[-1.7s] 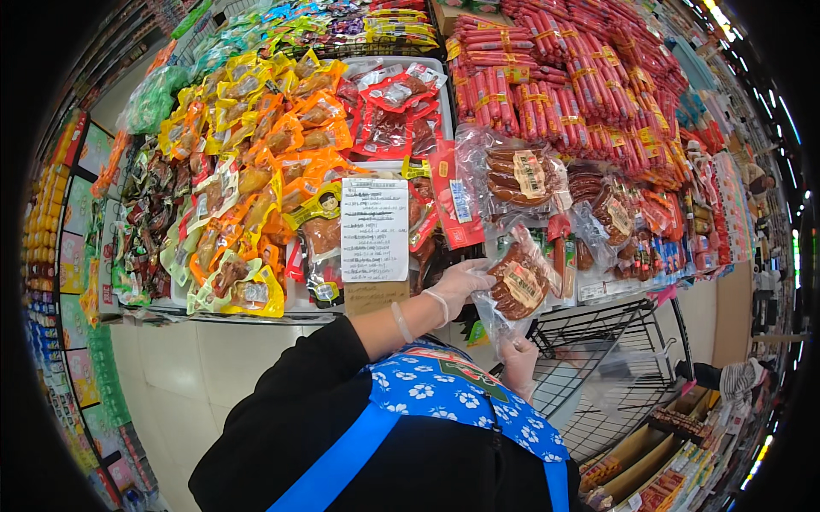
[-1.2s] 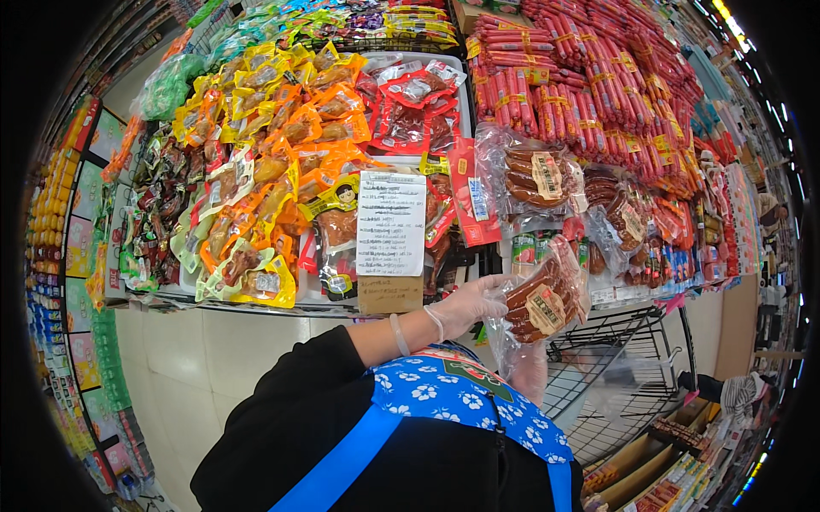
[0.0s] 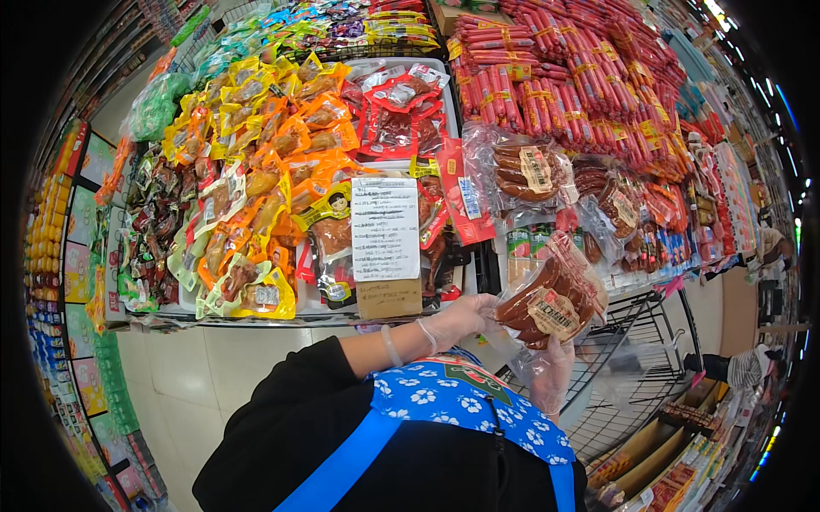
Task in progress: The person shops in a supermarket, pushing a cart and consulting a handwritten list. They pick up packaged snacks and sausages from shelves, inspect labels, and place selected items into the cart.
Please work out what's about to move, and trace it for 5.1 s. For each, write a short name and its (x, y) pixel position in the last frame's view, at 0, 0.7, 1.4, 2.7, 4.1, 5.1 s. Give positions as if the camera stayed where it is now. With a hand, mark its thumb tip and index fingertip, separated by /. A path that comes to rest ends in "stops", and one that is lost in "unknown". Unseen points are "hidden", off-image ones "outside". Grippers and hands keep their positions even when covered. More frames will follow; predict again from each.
clear vacuum pack of brown sausages: (548, 305) (546, 309) (539, 311) (546, 314) (487, 140) (528, 156)
black wire shopping cart with pink corners: (621, 371) (621, 371) (621, 371) (621, 371) (633, 391) (644, 360)
left hand: (491, 332)/(508, 308) (505, 320)/(504, 318) (484, 340)/(502, 320) (498, 354)/(511, 337) (453, 140)/(468, 113) (606, 242)/(618, 226)
right hand: (554, 335)/(557, 315) (549, 342)/(556, 322) (541, 343)/(550, 322) (551, 348)/(553, 321) (563, 389)/(561, 394) (597, 404)/(594, 407)

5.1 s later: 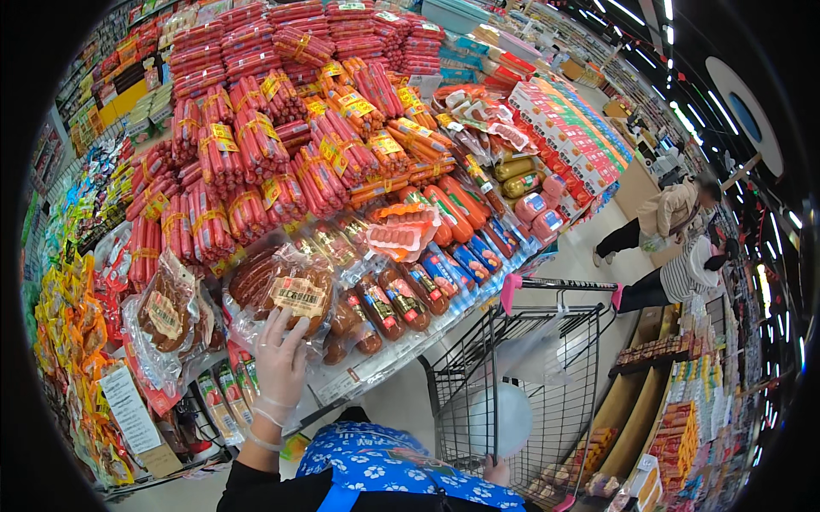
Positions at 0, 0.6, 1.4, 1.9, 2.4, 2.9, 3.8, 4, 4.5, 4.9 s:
black wire shopping cart with pink corners: (519, 390) (548, 360) (559, 331) (560, 322) (560, 327) (572, 266) stops
long dark sausage bundle with yellow tape: hidden hidden (490, 152) (490, 152) (490, 152) (490, 152) (527, 106) (545, 120) (537, 148) (470, 168)
left hand: (300, 347)/(303, 321) (306, 337)/(287, 312) (300, 338)/(276, 321) (293, 340)/(274, 322) (300, 338)/(281, 320) (294, 330)/(279, 314) (303, 319)/(281, 303) (303, 316)/(284, 299) (304, 313)/(287, 294) (303, 313)/(287, 291)
right hand: (485, 457)/(487, 458) (484, 376)/(489, 378) (499, 356)/(502, 359) (504, 351)/(504, 354) (508, 348)/(512, 349) (552, 219)/(554, 206) (561, 91)/(562, 87) (592, 115)/(593, 112) (590, 159)/(584, 154) (499, 197)/(500, 194)

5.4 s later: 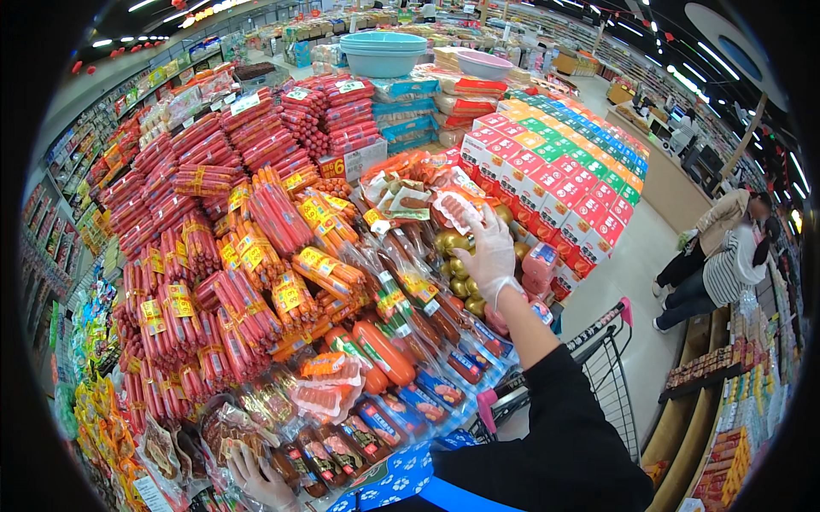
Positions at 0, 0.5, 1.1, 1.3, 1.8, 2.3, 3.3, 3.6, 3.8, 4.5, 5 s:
orange and clear twin pack of mini sausages: (459, 212) (477, 198) (296, 293) (280, 400) (286, 415) (286, 415) (279, 432) (269, 434) (255, 449) (266, 421) (277, 430)
bunch of orange and green sausage packs: (400, 189) (400, 189) (400, 189) (400, 189) (405, 190) (410, 186) (330, 326) (346, 343) stops
orange mini sausage packs: (442, 166) (442, 166) (442, 166) (442, 166) (442, 166) (442, 166) (442, 166) (442, 166) (418, 178) (392, 128) (319, 364)
left hand: (257, 460)/(240, 446) (259, 454)/(244, 441) (266, 437)/(250, 407) (263, 421)/(269, 431) (284, 430)/(286, 439) (283, 428)/(287, 439) (267, 450)/(275, 462) (256, 459)/(266, 471) (245, 479)/(248, 471) (268, 430)/(266, 433) (270, 439)/(262, 434)
right hand: (458, 251)/(468, 215) (490, 176)/(485, 170) (360, 299)/(332, 273) (345, 327)/(325, 260) (396, 202)/(403, 168) (419, 177)/(416, 167) (330, 377)/(334, 354) (399, 229)/(398, 226) (423, 192)/(431, 168) (412, 162)/(406, 138) (394, 321)/(368, 299)

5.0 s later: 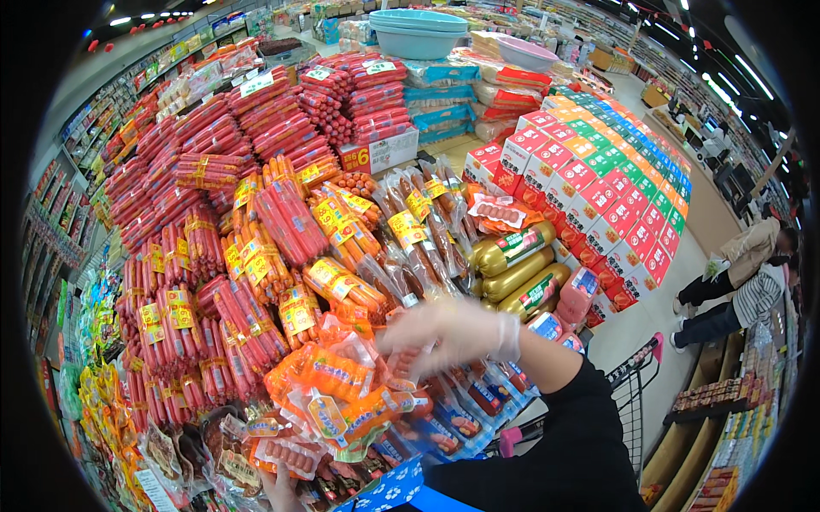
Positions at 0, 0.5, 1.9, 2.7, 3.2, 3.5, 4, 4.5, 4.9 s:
orange and clear twin pack of mini sausages: (282, 448) (272, 452) (273, 453) (279, 450) (295, 438) (279, 431) (251, 426) (264, 396) (270, 425)
orange mini sausage bundle with barcode tag: (500, 211) (500, 211) (550, 152) (476, 186) (499, 176) (467, 171) (312, 327) (322, 321) (322, 321)
left hand: (274, 455)/(266, 447) (271, 450)/(269, 448) (272, 455)/(279, 455) (280, 454)/(271, 445) (285, 444)/(271, 434) (262, 452)/(249, 438) (220, 458)/(215, 434) (280, 435)/(255, 411) outside/(297, 511)
right hand: (417, 359)/(388, 333) (445, 218)/(443, 205) (582, 152)/(578, 147) (482, 205)/(478, 171) (515, 153)/(504, 136) (504, 135)/(492, 111) (357, 330)/(304, 321) (387, 438)/(353, 443) (424, 461)/(400, 463)

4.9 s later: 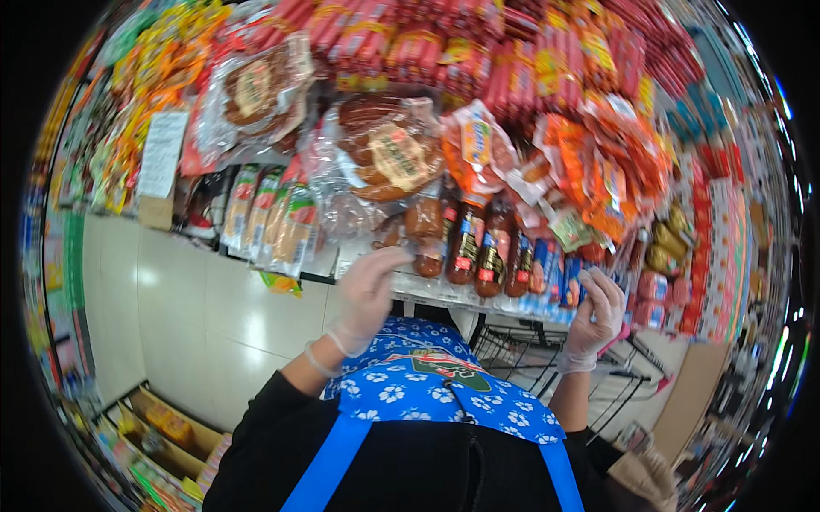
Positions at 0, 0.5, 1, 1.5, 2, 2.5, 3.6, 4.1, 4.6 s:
black wire shopping cart with pink corners: (564, 365) (564, 365) (571, 401) (552, 430) (566, 403) (561, 401) (558, 388) (565, 380) (576, 379)
left hand: (393, 273)/(407, 259) (363, 278)/(362, 255) (339, 240)/(332, 235) (450, 228)/(456, 220) (344, 238)/(339, 234) (350, 246)/(345, 243) (357, 254)/(352, 249) (351, 250)/(346, 246) (337, 235)/(336, 230)
right hand: (589, 295)/(586, 279) (595, 357)/(597, 348) (520, 373)/(549, 363) (524, 365)/(552, 352) (528, 375)/(549, 360) (521, 362)/(527, 354) (520, 357)/(524, 356) (537, 362)/(551, 355) (572, 346)/(595, 342)

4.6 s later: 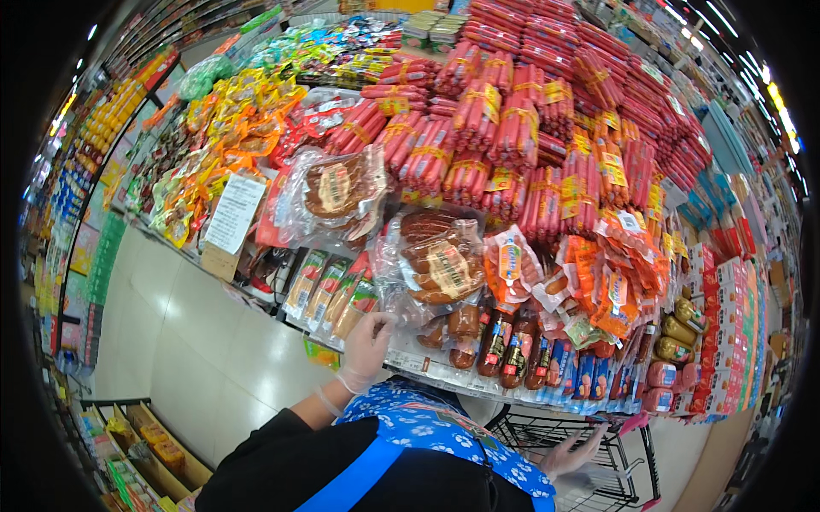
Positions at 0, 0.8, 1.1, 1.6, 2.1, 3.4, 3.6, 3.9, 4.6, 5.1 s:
black wire shopping cart with pink corners: (583, 458) (602, 468) (610, 472) stops
orange mini sausage bundle with barcode tag: (630, 246) (616, 240) (622, 236) (497, 277) (502, 274) (487, 291) (487, 290) (495, 287) (499, 268) (476, 278)
left hand: (389, 324)/(388, 320) (419, 350)/(421, 341) (500, 333)/(515, 303) (470, 275)/(472, 277) (470, 280)/(476, 280) (462, 298)/(478, 279) (464, 301)/(478, 284) (466, 300)/(478, 284) (441, 266)/(451, 268) (462, 301)/(468, 294)
right hand: (582, 432)/(604, 427) (631, 246)/(639, 233) (629, 261)/(632, 241) (531, 332)/(537, 318) (530, 316)/(545, 291) (519, 329)/(529, 319) (515, 323)/(516, 314) (521, 318)/(515, 313) (504, 304)/(516, 280) (472, 324)/(487, 293)

